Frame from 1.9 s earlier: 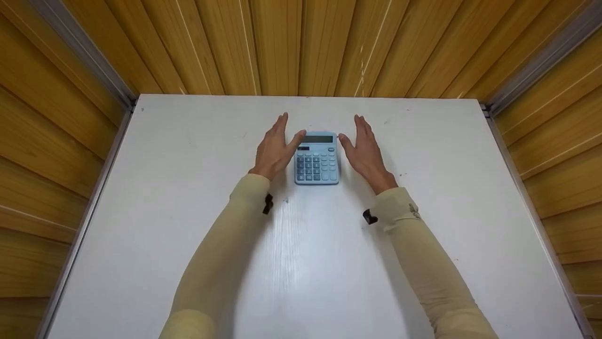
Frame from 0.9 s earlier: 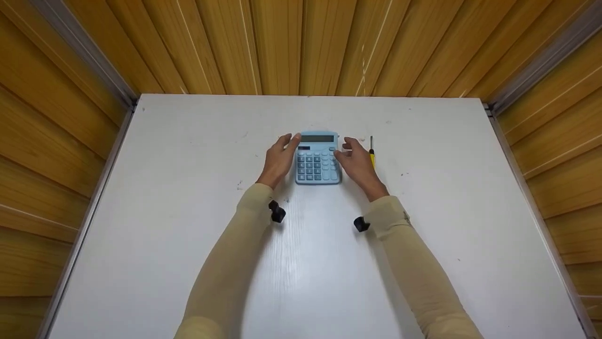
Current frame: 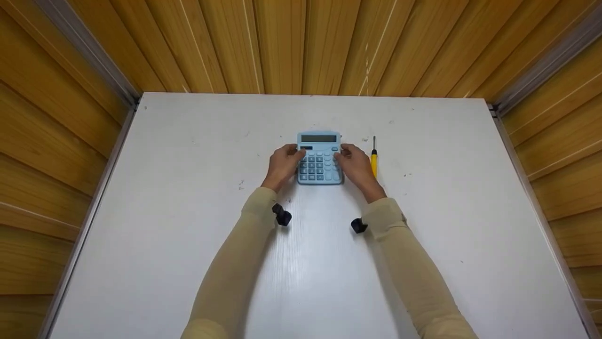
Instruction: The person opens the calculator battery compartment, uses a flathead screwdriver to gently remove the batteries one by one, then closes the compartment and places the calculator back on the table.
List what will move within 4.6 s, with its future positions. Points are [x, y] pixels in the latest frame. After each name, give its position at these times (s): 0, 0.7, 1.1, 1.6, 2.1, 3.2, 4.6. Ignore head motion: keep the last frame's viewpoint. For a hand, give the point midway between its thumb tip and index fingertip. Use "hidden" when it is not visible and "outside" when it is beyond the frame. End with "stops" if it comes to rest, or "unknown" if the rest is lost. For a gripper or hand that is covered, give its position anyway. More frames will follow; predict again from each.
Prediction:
left hand: [305, 150] [304, 158] [304, 162] [305, 165] [305, 166] [304, 166] [308, 159]
right hand: [344, 152] [343, 155] [343, 160] [344, 164] [344, 165] [343, 164] [348, 158]

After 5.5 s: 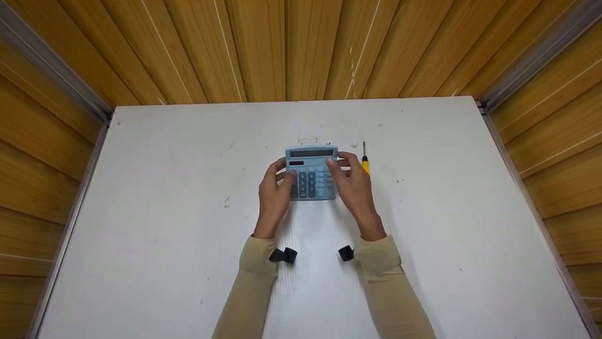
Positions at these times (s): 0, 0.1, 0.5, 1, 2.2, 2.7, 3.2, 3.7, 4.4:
right hand: [338, 159] [338, 159] [340, 159] [341, 160] [338, 164] [337, 167] [338, 169] [335, 174] [331, 176]

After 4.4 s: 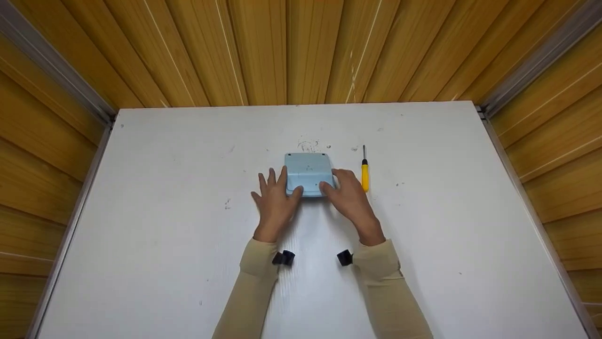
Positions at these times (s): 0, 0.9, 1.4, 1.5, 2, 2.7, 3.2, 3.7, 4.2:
right hand: [331, 179] [328, 185] [332, 182] [330, 181] [322, 179] [313, 184] stops

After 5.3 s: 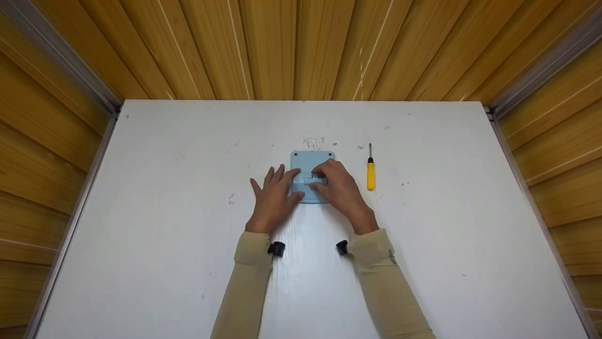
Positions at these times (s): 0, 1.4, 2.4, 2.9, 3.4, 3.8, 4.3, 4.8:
light blue battery cover: [314, 180] [316, 179] [334, 172] [346, 173] [348, 179] stops
right hand: [317, 182] [321, 178] [342, 171] [355, 170] [356, 176] stops

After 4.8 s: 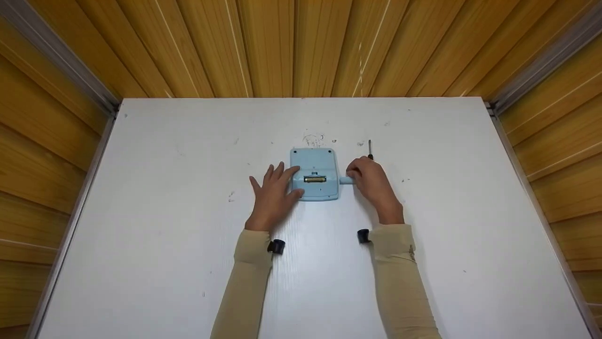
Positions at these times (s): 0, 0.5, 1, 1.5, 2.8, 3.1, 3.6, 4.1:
yellow-handled screwdriver: [371, 154] [371, 154] [371, 154] [371, 154] [371, 164] [371, 164] [379, 159] [386, 153]
right hand: [353, 176] [354, 176] [355, 174] [361, 169] [376, 179] [380, 180] [388, 170] [392, 156]

